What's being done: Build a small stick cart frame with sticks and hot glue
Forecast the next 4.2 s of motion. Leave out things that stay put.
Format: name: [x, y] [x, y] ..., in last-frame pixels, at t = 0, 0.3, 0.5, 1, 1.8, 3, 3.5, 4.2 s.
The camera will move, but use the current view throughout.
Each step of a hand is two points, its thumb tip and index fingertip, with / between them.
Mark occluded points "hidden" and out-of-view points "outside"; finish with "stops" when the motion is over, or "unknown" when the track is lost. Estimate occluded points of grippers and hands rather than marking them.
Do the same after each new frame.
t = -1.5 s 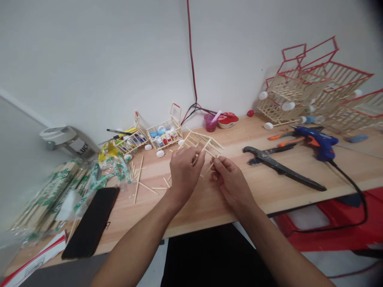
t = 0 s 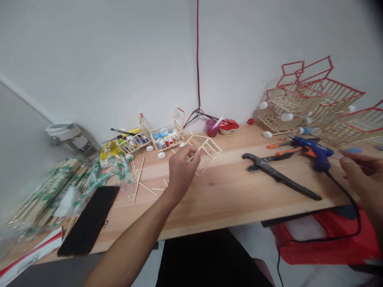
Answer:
short wooden stick: [207, 153] [208, 153] [207, 153] [208, 155] [212, 155] [216, 158] stops
left hand: [198, 152]/[200, 155] [198, 152]/[201, 155] [198, 152]/[201, 155] [200, 154]/[202, 158] [208, 150]/[208, 153] [211, 152]/[210, 159] [212, 151]/[212, 158] [213, 151]/[214, 159]

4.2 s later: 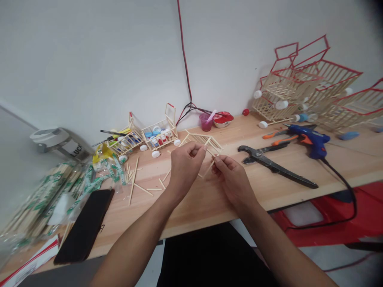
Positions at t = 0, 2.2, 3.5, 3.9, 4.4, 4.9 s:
blue hot glue gun: [312, 139] [300, 144] [251, 161] stops
unfinished wooden stick cart frame: [202, 146] [194, 144] [190, 146] stops
short wooden stick: [210, 153] [201, 152] stops
left hand: [205, 147]/[206, 156] [195, 147]/[195, 155] stops
right hand: [214, 157]/[214, 166] [295, 150]/[281, 152] [241, 173]/[243, 184] [240, 173]/[245, 184] [241, 172]/[240, 176] [240, 172]/[243, 178]

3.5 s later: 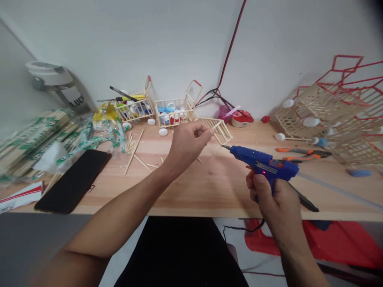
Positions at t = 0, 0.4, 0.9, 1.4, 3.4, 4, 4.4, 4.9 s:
right hand: [255, 175]/[250, 186] [255, 174]/[251, 186] [255, 174]/[248, 178] [256, 173]/[250, 180] unknown

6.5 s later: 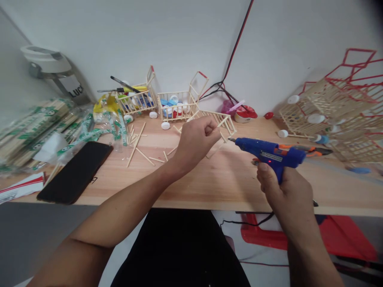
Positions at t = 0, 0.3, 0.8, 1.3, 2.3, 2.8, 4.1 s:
blue hot glue gun: [273, 155] [279, 156] [274, 155] [275, 154] [361, 161] [347, 159] [347, 159]
short wooden stick: [223, 138] [223, 138] [222, 136] [222, 136] [224, 134] [223, 134] [226, 129]
right hand: [259, 165]/[260, 174] [262, 164]/[265, 179] [277, 154]/[256, 163] [270, 157]/[254, 167] [370, 148]/[334, 168] unknown

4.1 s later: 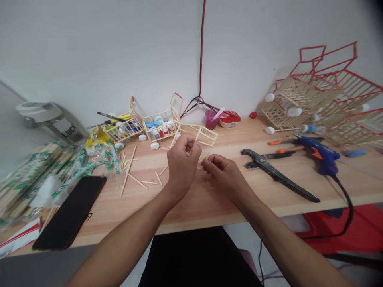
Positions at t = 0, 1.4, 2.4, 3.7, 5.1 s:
left hand: [196, 142]/[199, 148] [199, 143]/[201, 149] [201, 145]/[203, 149] [201, 145]/[204, 150] [201, 147]/[205, 154]

